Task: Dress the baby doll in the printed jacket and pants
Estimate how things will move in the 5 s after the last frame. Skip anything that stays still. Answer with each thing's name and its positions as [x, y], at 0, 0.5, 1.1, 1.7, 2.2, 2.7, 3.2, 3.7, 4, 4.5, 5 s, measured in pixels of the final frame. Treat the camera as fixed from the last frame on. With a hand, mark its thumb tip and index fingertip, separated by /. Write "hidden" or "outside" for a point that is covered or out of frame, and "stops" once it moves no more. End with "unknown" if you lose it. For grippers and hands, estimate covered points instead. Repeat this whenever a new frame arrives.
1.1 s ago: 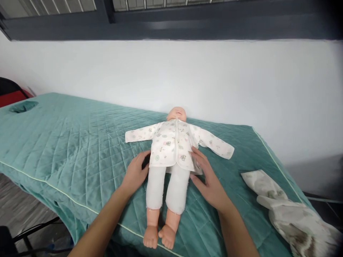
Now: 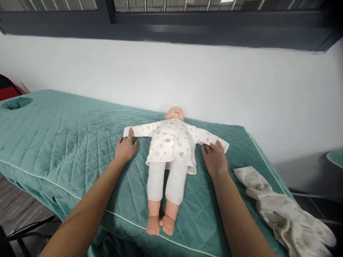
left hand: [136, 140]/[131, 128] [131, 135]/[124, 125] [130, 142]/[128, 132] [147, 164]/[148, 163] [150, 163]/[150, 152] [140, 144]/[140, 153] [138, 145]/[136, 159] [135, 147]/[134, 163] [135, 149]/[132, 165] [145, 156]/[141, 166] [147, 154]/[149, 154]
right hand: [211, 144]/[217, 140] [222, 146]/[229, 143] [214, 152]/[228, 144] [195, 171]/[200, 160] [194, 172]/[192, 161] [207, 165]/[204, 170] [194, 169]/[192, 169] [198, 169]/[193, 178] [204, 170]/[197, 181] [201, 167]/[201, 163] [195, 174]/[194, 166]

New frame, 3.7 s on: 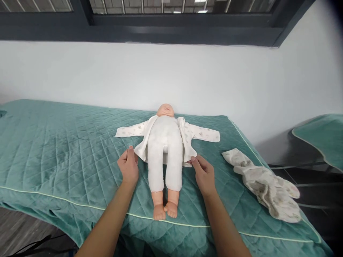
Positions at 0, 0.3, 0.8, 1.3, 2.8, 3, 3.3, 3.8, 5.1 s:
baby doll: [166, 143] [166, 143] [166, 143] [166, 143] [169, 128] stops
printed baby jacket: [166, 136] [165, 137] [166, 137] [167, 137] [169, 123] [169, 124] stops
left hand: [132, 146]/[132, 161] [132, 147]/[131, 163] [142, 152]/[140, 162] [144, 151]/[146, 151] unknown
right hand: [192, 157]/[189, 165] [197, 156]/[193, 167] [195, 154]/[194, 151] [190, 162]/[189, 155] [184, 126]/[184, 125] [185, 129]/[186, 127] [186, 132]/[188, 129] [196, 136]/[195, 134] [191, 149]/[194, 142]

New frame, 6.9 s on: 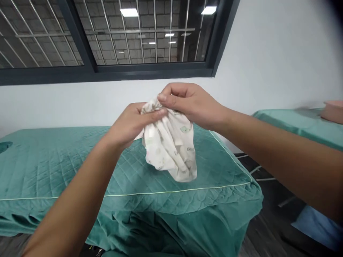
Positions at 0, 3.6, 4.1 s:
printed baby pants: [169, 141] [161, 158] [161, 150]
left hand: [165, 110]/[165, 109] [151, 120]/[160, 125] [153, 122]/[160, 124]
right hand: [157, 96]/[166, 107] [153, 136]/[153, 136] [160, 135]/[156, 140]

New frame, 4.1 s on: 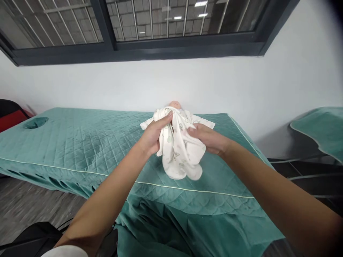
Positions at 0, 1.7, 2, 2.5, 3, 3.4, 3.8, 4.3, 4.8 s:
printed baby pants: [180, 145] [174, 169] [176, 169] [178, 165] [176, 147] [177, 144] [176, 144] stops
left hand: [176, 111]/[184, 115] [189, 155]/[187, 155] [190, 155]/[187, 155] [193, 151]/[194, 149] [182, 131]/[182, 127] [176, 131]/[175, 128] [173, 131]/[173, 128] [171, 129]/[171, 129] [174, 135]/[175, 128]
right hand: [184, 129]/[176, 133] [186, 158]/[185, 153] [188, 157]/[187, 152] [191, 154]/[189, 149] [189, 136]/[188, 134] [189, 133]/[189, 133] [190, 134]/[191, 135] [175, 134]/[176, 129] [177, 131]/[177, 128]

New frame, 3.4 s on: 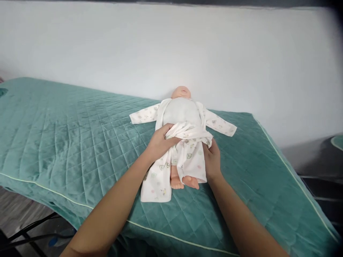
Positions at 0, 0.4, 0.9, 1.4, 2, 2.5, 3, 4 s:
printed baby pants: [178, 157] [177, 157] [174, 159] [174, 158] [173, 159] [177, 160] [174, 158] [186, 174]
left hand: [181, 137]/[179, 131] [176, 138]/[175, 132] [172, 135]/[173, 132] [176, 146]/[179, 132] [169, 127]/[173, 130] [179, 150]/[180, 145] [172, 134]/[173, 134] [181, 163]/[182, 162]
right hand: [200, 141]/[199, 140] [201, 142]/[201, 143] [177, 144]/[180, 134] [181, 138]/[182, 132] [172, 150]/[171, 147] [181, 135]/[179, 133] [173, 150]/[170, 145] [178, 153]/[176, 149]

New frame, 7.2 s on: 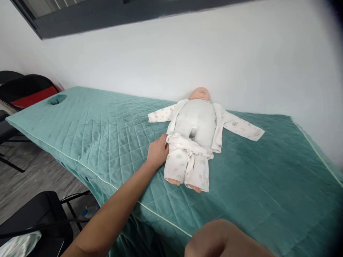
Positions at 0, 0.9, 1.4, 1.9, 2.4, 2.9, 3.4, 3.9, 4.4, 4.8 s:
left hand: [168, 142]/[169, 140] [166, 124]/[165, 119] [156, 126]/[154, 119] [156, 127]/[158, 121] [155, 127]/[155, 120] [164, 134]/[167, 131] [171, 142]/[173, 141] [169, 136]/[170, 136] [176, 145]/[177, 143] [175, 147]/[176, 142]

